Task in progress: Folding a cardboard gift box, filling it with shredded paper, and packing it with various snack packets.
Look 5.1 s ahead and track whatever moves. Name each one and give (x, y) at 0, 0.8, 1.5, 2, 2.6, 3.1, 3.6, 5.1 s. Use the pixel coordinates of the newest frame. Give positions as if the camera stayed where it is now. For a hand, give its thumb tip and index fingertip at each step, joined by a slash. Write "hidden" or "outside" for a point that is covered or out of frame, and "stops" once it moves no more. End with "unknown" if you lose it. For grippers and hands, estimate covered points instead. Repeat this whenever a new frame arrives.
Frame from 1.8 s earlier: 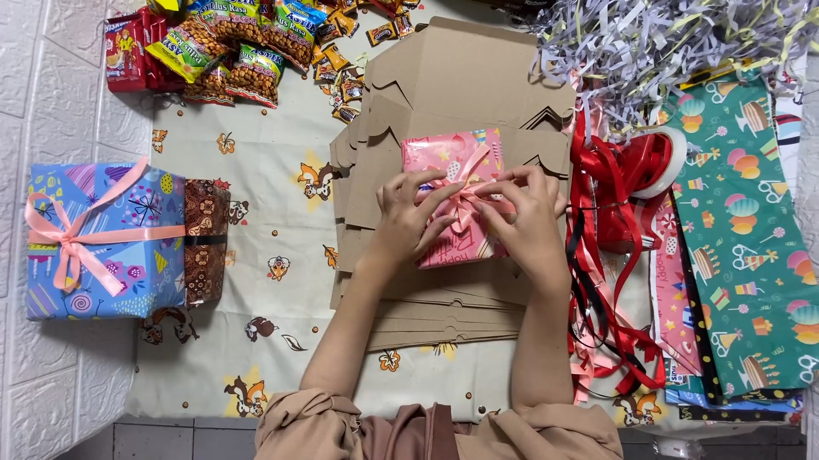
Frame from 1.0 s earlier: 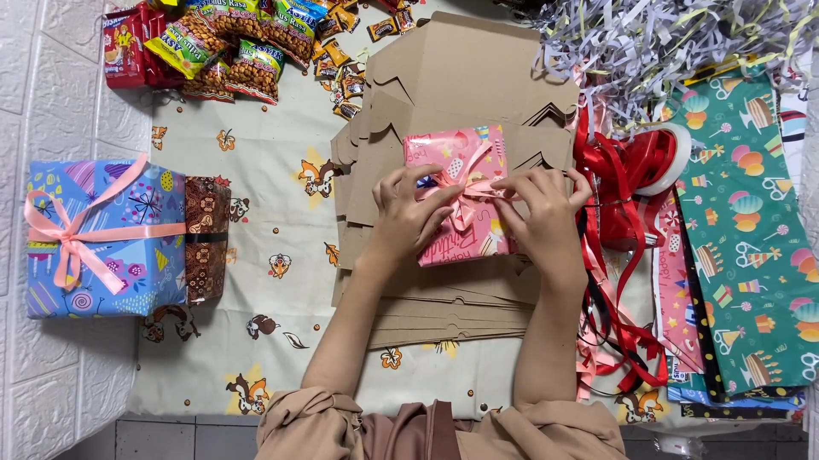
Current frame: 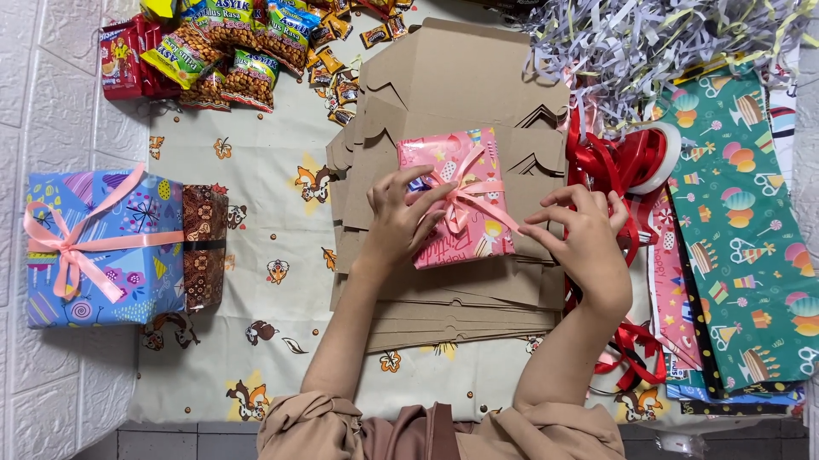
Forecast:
pink wrapped gift box with ribbon bow: (454, 197) (461, 180) (455, 192) (469, 200) (337, 177) (267, 230) (260, 241) (260, 241)
left hand: (447, 210)/(455, 185) (418, 247)/(401, 211) (412, 261)/(407, 227) (388, 241)/(405, 225) (418, 229)/(408, 209) (419, 226)/(405, 195) (428, 229)/(416, 198) (446, 264)/(431, 229)
right hand: (523, 227)/(529, 223) (508, 254)/(521, 229) (515, 256)/(517, 250) (517, 263)/(531, 240) (378, 250)/(395, 218) (283, 289)/(303, 246) (320, 312)/(317, 264) (541, 282)/(580, 252)

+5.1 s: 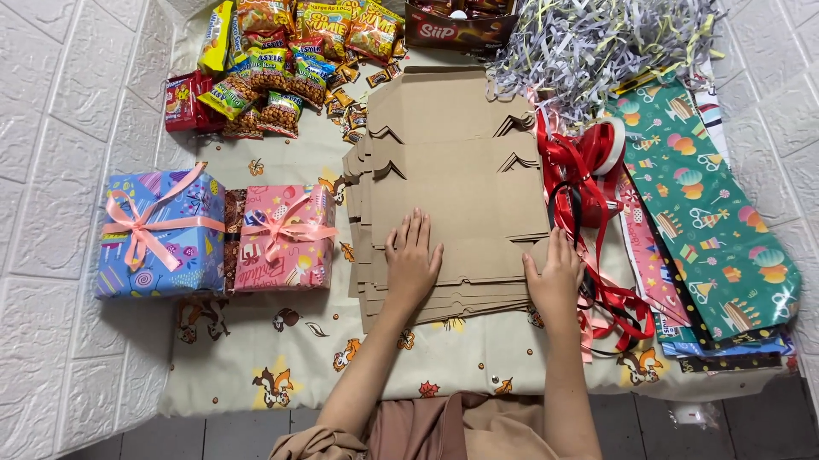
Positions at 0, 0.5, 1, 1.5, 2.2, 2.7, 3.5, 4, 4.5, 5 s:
left hand: (442, 245)/(428, 217) (441, 250)/(427, 221) (444, 251)/(430, 222) (446, 248)/(431, 218) (445, 248)/(432, 217) (475, 253)/(488, 225) stops
right hand: (525, 257)/(554, 229) (532, 262)/(550, 236) (534, 260)/(545, 247) (516, 255)/(516, 246) (461, 282)/(490, 246) (468, 285)/(485, 250) (515, 244)/(542, 214) (514, 246)/(538, 217) (517, 228)/(541, 201) (496, 226)/(504, 220)

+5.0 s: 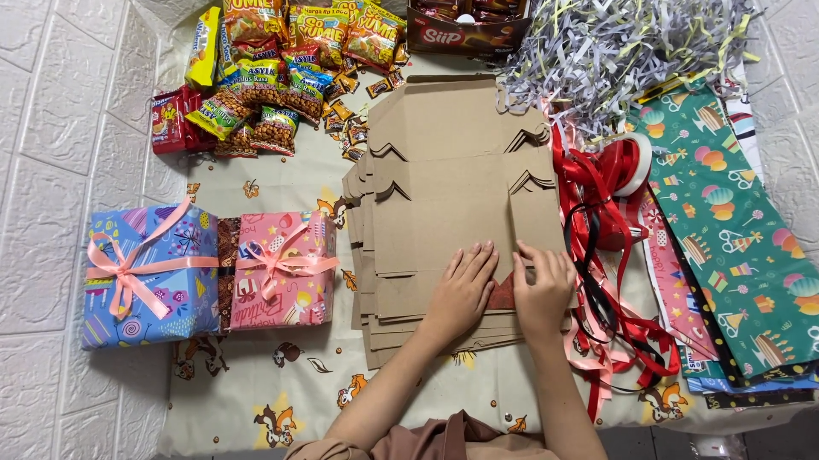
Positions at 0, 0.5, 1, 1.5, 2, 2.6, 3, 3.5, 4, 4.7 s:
left hand: (492, 282)/(498, 252) (485, 276)/(483, 239) (484, 276)/(482, 241) (484, 276)/(482, 241) (483, 276)/(480, 240) (479, 279)/(476, 243) (475, 279)/(473, 253) (439, 254)/(439, 237) (399, 258)/(369, 239) (442, 254)/(415, 223)
right hand: (509, 254)/(518, 247) (495, 271)/(483, 244) (494, 275)/(484, 240) (492, 275)/(483, 241) (492, 277)/(481, 242) (491, 259)/(485, 229) (473, 226)/(479, 200) (467, 227)/(478, 201) stops

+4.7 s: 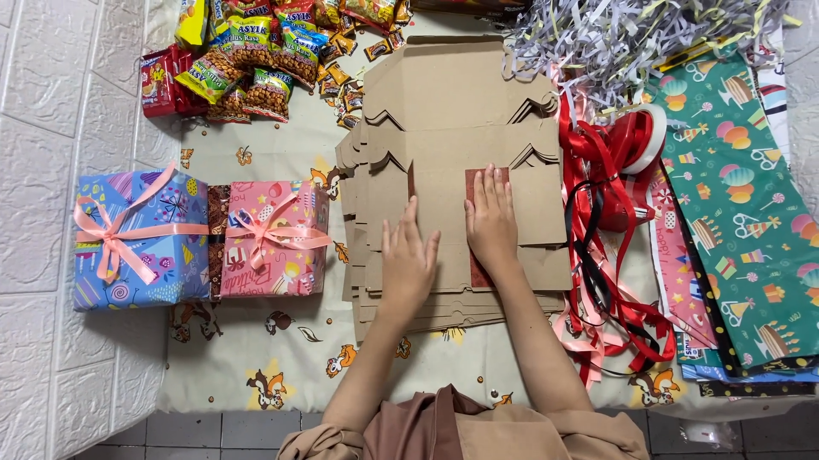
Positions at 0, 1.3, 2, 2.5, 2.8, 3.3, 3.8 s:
left hand: (439, 230)/(413, 196) (467, 248)/(443, 215) (400, 285)/(369, 248) (419, 297)/(402, 255) (452, 296)/(442, 262) (409, 221)/(425, 203) (463, 206)/(454, 176)
right hand: (465, 201)/(478, 173) (467, 209)/(439, 196) (466, 208)/(437, 197) (467, 213)/(442, 194) (466, 209)/(438, 197) (468, 209)/(440, 197) (470, 208)/(464, 177)

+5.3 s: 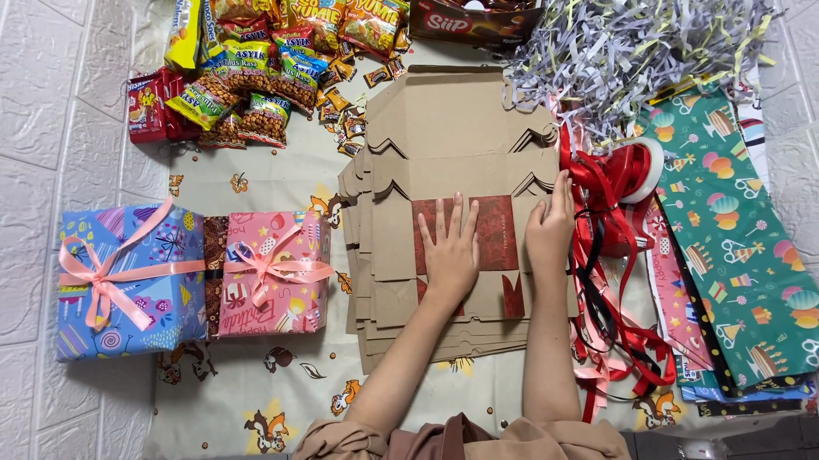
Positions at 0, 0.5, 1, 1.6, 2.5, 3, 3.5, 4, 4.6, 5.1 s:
right hand: (544, 205)/(565, 170) (539, 193)/(553, 166) (540, 179)/(542, 166) (476, 194)/(487, 166) stops

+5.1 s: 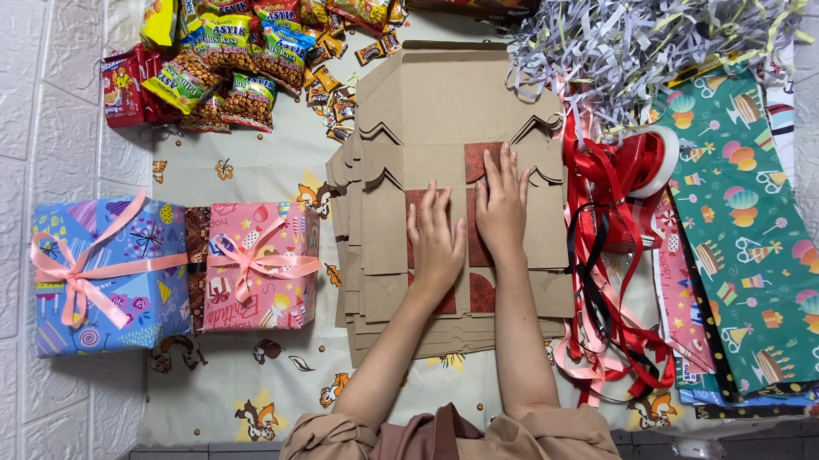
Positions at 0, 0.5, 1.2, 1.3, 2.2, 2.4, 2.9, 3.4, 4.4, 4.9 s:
left hand: (461, 218)/(451, 188) (425, 195)/(410, 182) (437, 206)/(430, 189) (437, 206)/(430, 188) (438, 205)/(425, 172) (438, 206)/(425, 173) (438, 206)/(425, 174) (438, 206)/(425, 174) (438, 206)/(425, 174) (435, 214)/(426, 187)
right hand: (478, 183)/(485, 152) (478, 183)/(484, 152) (477, 183)/(484, 152) (477, 183)/(484, 152) (476, 183)/(483, 152) (476, 183)/(483, 153) (477, 183)/(483, 152) (477, 182)/(483, 151) (477, 183)/(483, 152) (479, 201)/(477, 171)

